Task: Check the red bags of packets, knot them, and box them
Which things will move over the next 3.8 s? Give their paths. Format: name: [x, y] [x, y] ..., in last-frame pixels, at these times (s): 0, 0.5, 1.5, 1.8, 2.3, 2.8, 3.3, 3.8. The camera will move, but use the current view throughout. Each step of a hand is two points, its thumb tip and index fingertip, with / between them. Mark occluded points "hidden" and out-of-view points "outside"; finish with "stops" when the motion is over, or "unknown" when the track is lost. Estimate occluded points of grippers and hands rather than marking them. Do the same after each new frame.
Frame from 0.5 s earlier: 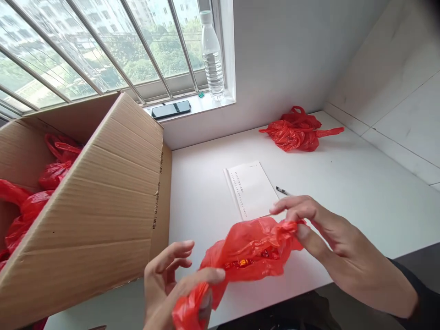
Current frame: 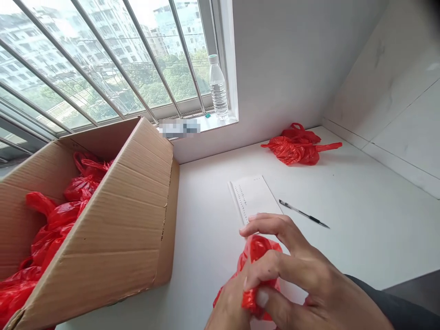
red plastic bag of packets: [256, 270] [259, 277] [250, 270] [237, 261] [207, 207] [188, 166] stops
right hand: [258, 285]/[250, 290] [264, 296]/[245, 271] [271, 238]/[267, 244] [277, 253]/[271, 256] [279, 260]/[271, 252] unknown

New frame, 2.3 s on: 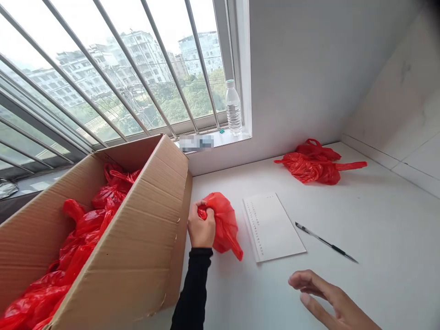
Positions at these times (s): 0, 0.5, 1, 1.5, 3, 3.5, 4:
red plastic bag of packets: [220, 223] [203, 178] stops
left hand: [210, 204]/[206, 202] [222, 205]/[216, 194] [221, 263]/[223, 250] [196, 329]/[198, 313] unknown

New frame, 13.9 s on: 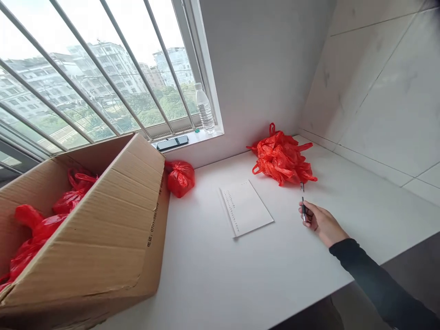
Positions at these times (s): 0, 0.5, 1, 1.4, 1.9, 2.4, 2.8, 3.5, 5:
red plastic bag of packets: hidden hidden hidden hidden hidden hidden [277, 148] [254, 241] [251, 246]
black and clear pen: [303, 204] [315, 208] [309, 204] [305, 204] [302, 206] [291, 207] stops
right hand: [303, 202]/[299, 206] [311, 209]/[308, 211] [308, 207]/[304, 209] [306, 207]/[304, 210] [306, 209]/[304, 210] [287, 196]/[292, 195] [261, 142]/[264, 138] [262, 221]/[254, 221] [265, 233]/[263, 228]

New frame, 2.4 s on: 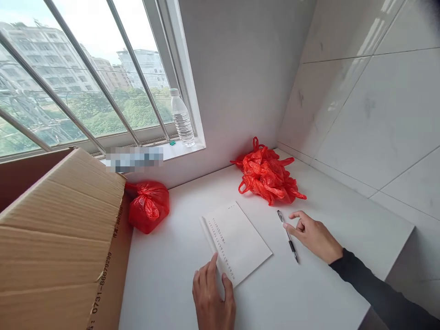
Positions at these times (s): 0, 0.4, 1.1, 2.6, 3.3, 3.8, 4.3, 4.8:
red plastic bag of packets: hidden [268, 167] [264, 307] [263, 319] outside [258, 328] [242, 319] [250, 329]
left hand: [221, 276]/[216, 254] [218, 275]/[214, 259] [254, 310]/[251, 282] [250, 329]/[240, 310] outside outside unknown
right hand: [286, 222]/[290, 220] [251, 160]/[254, 156] [271, 272]/[261, 272] [279, 293]/[272, 280] outside [273, 322]/[249, 288] [265, 318]/[251, 310] [261, 300]/[260, 302]

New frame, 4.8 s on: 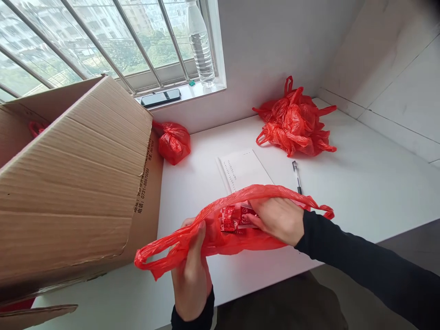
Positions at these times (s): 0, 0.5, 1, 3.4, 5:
red plastic bag of packets: [237, 220] [233, 222] [230, 226] [239, 231] [235, 239]
left hand: [202, 221]/[207, 222] [199, 226]/[201, 220] [196, 229]/[200, 221] [215, 233]/[212, 224] [214, 241]/[209, 234]
right hand: [252, 211]/[251, 213] [244, 222]/[239, 216] [241, 219]/[239, 220] [243, 226]/[242, 227] [238, 238]/[240, 242]

